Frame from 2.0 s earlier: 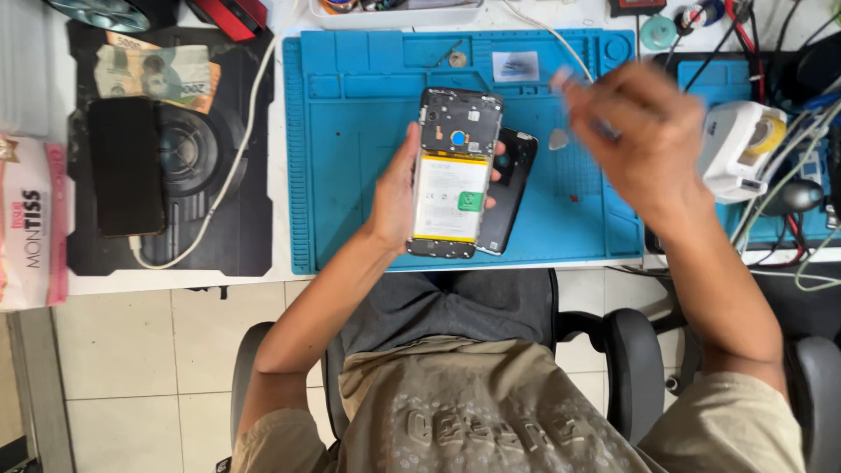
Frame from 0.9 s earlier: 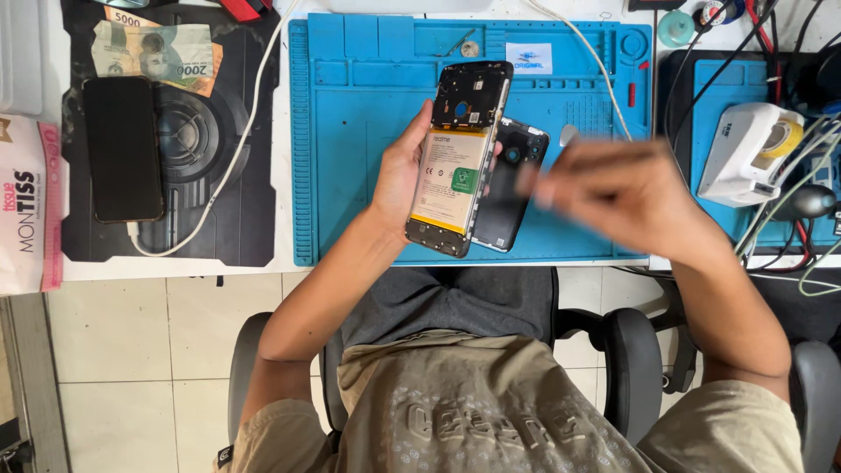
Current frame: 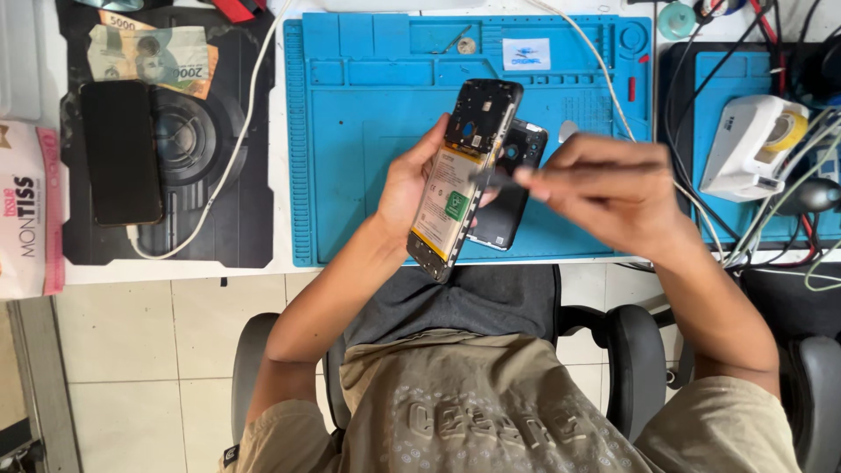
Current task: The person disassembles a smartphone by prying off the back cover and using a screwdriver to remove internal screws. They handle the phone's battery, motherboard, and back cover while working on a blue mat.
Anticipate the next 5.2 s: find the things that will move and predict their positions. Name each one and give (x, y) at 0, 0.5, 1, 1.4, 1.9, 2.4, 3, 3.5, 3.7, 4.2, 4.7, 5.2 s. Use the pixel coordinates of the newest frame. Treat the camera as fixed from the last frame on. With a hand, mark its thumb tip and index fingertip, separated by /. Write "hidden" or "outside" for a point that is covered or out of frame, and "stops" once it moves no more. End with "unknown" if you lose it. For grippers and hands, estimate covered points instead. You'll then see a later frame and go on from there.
opened smartphone with exposed battery: (464, 179) (468, 186) (482, 195) (454, 182) (458, 184) (454, 184) (464, 197) (467, 199) (462, 191) (464, 192) (467, 163) (472, 161)
small black cleaning brush: (536, 179) (643, 85) (581, 237) (557, 243) (574, 237) (546, 167) (550, 116) (537, 168) (530, 154) (526, 199) (570, 107) (495, 188)
left hand: (436, 116)/(497, 148) (445, 122)/(501, 163) (432, 135)/(500, 154) (398, 135)/(465, 132) (393, 145)/(448, 143) (405, 129)/(475, 146) (440, 133)/(494, 154) (438, 137)/(493, 155) (433, 132)/(491, 157) (431, 132)/(490, 157) (409, 119)/(496, 131) (441, 127)/(487, 117)
right hand: (541, 179)/(533, 163) (601, 138)/(608, 103) (527, 208)/(536, 178) (513, 203)/(517, 185) (516, 205)/(525, 187) (542, 186)/(532, 140) (559, 137)/(544, 124) (557, 167)/(535, 152) (551, 175)/(528, 159) (553, 185)/(526, 179) (590, 132)/(573, 96) (532, 201)/(489, 183)

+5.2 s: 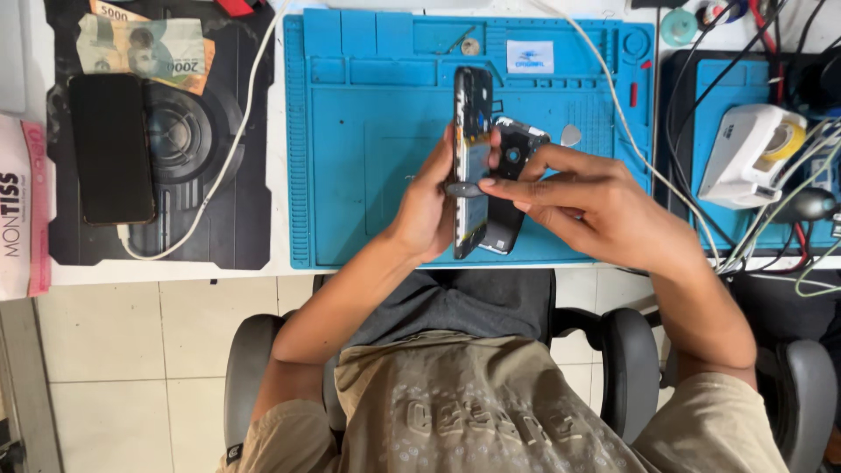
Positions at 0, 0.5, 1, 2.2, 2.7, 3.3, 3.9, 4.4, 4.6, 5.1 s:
opened smartphone with exposed battery: (472, 162) (471, 175) (469, 172) (441, 137) (398, 132) (392, 141) (410, 140) (448, 162) (455, 153) (445, 161)
small black cleaning brush: (497, 191) (531, 148) (529, 160) (486, 213) (523, 200) (510, 237) (568, 148) (483, 166) (548, 113) (578, 66)
left hand: (442, 128)/(487, 118) (462, 137)/(482, 95) (459, 133)/(476, 89) (414, 101)/(444, 111) (352, 132)/(394, 81) (350, 169)/(390, 82) (381, 172)/(419, 70) (443, 205)/(451, 86) (461, 202)/(464, 84) (426, 168)/(473, 86)
right hand: (533, 204)/(491, 186) (555, 175)/(516, 155) (550, 183)/(508, 156) (509, 229)/(473, 209) (511, 224)/(497, 196) (516, 221)/(504, 204) (560, 162)/(555, 127) (510, 153)/(491, 118) (539, 137)/(525, 105) (569, 101)/(566, 56)

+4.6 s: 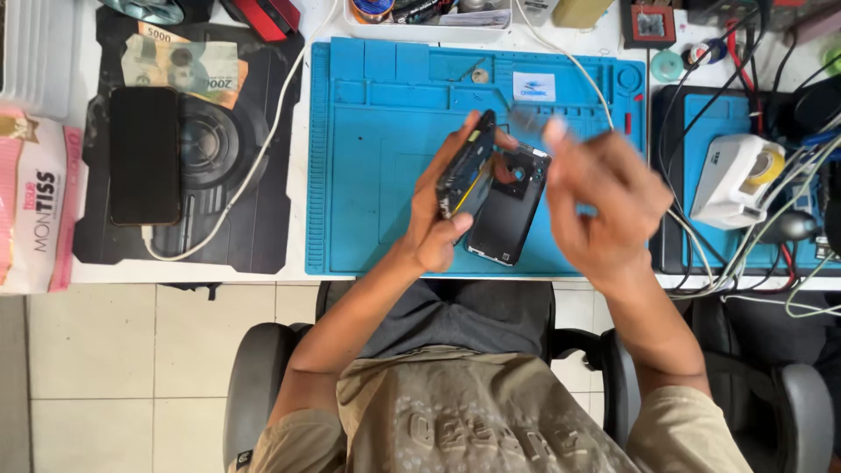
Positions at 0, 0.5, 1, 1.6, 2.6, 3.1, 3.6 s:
opened smartphone with exposed battery: (467, 171) (456, 180) (446, 164) (477, 176) (448, 228) (481, 233) (475, 233)
black phone back cover: (507, 205) (507, 205) (514, 200) (581, 128) (394, 148) stops
small black cleaning brush: (552, 137) (577, 98) (556, 156) (598, 71) (474, 91) (502, 115) (506, 117)
left hand: (472, 215)/(476, 110) (439, 183)/(483, 113) (399, 133)/(466, 132) (453, 168)/(477, 135) (435, 265)/(407, 181) (457, 267)/(424, 198) (433, 236)/(403, 157)
right hand: (543, 159)/(533, 128) (570, 129)/(567, 89) (547, 186)/(566, 186) (590, 80)/(585, 66) (474, 128)/(481, 103) (495, 144)/(499, 118) (502, 137)/(503, 119)

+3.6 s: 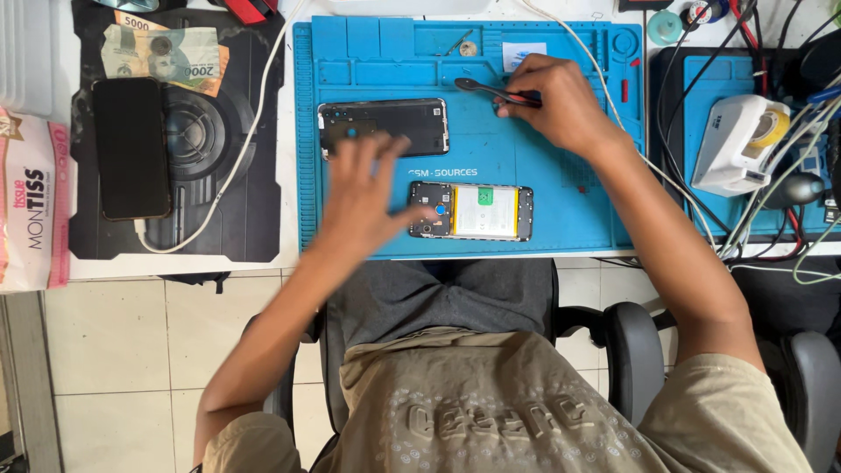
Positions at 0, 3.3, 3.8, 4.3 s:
SIM card tray: (502, 101) (520, 102) stops
left hand: (430, 219)/(395, 139) (441, 38)/(452, 33) (422, 38)/(434, 29) (444, 236)/(452, 155)

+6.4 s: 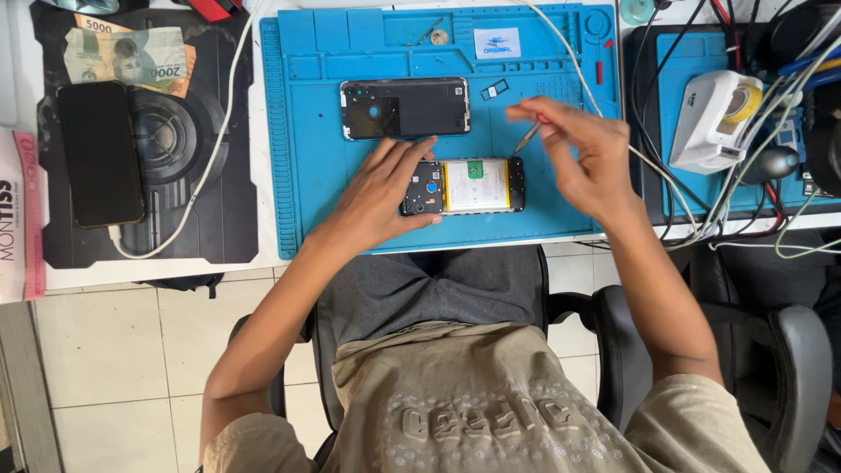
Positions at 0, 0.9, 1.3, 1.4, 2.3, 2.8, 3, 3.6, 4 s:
red precision screwdriver: (534, 130) (542, 123) (530, 132) (530, 126) (459, 142) (450, 135) (450, 136) (453, 138) (450, 143)
left hand: (440, 226)/(432, 136) (463, 167)/(470, 150) (428, 179)/(434, 152) (425, 203)/(432, 155) (425, 228)/(444, 161) stops
right hand: (528, 133)/(526, 105) (534, 126)/(545, 89) (532, 117)/(530, 90) (533, 115)/(535, 87) (463, 137)/(455, 104) (447, 142)/(429, 112) (450, 141)/(431, 108) (456, 138)/(443, 106) (458, 129)/(446, 103)

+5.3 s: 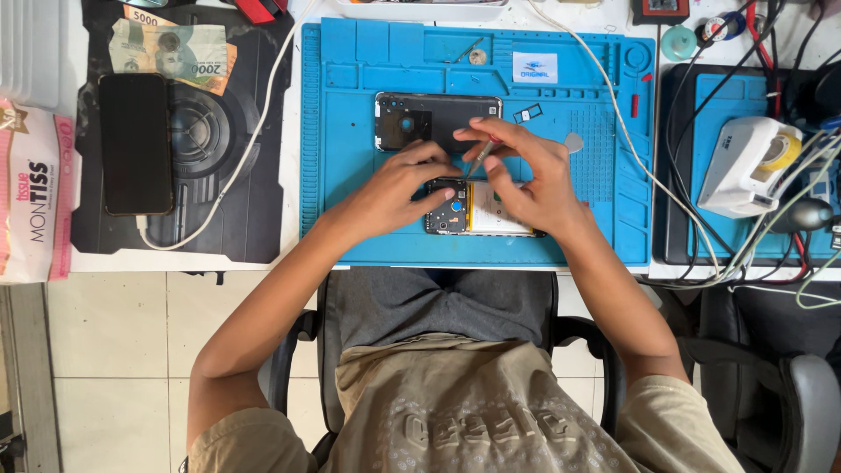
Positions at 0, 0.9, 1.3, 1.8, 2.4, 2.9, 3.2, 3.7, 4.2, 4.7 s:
opened smartphone with exposed battery: (484, 208) (487, 228) (491, 230) (500, 227) (499, 231) (493, 238) (488, 241) (463, 246) stops
red precision screwdriver: (484, 154) (488, 180) (497, 184) (511, 177) (504, 190) (510, 198) (507, 198) (463, 201) (463, 210) (464, 210)
left hand: (452, 198)/(458, 178) (454, 192)/(453, 186) (462, 188)/(460, 184) (472, 189)/(470, 181) (467, 206)/(467, 201) (464, 217)/(467, 208) (453, 281)/(473, 201) (418, 288)/(457, 187) (432, 213)/(461, 184) (428, 231)/(441, 222)
right hand: (482, 160)/(476, 117) (482, 184)/(487, 153) (491, 190)/(498, 162) (498, 183)/(508, 150) (496, 194)/(507, 170) (501, 202)/(507, 174) (494, 201)/(495, 172) (463, 220)/(461, 179) (461, 226)/(465, 196) (464, 222)/(467, 196)

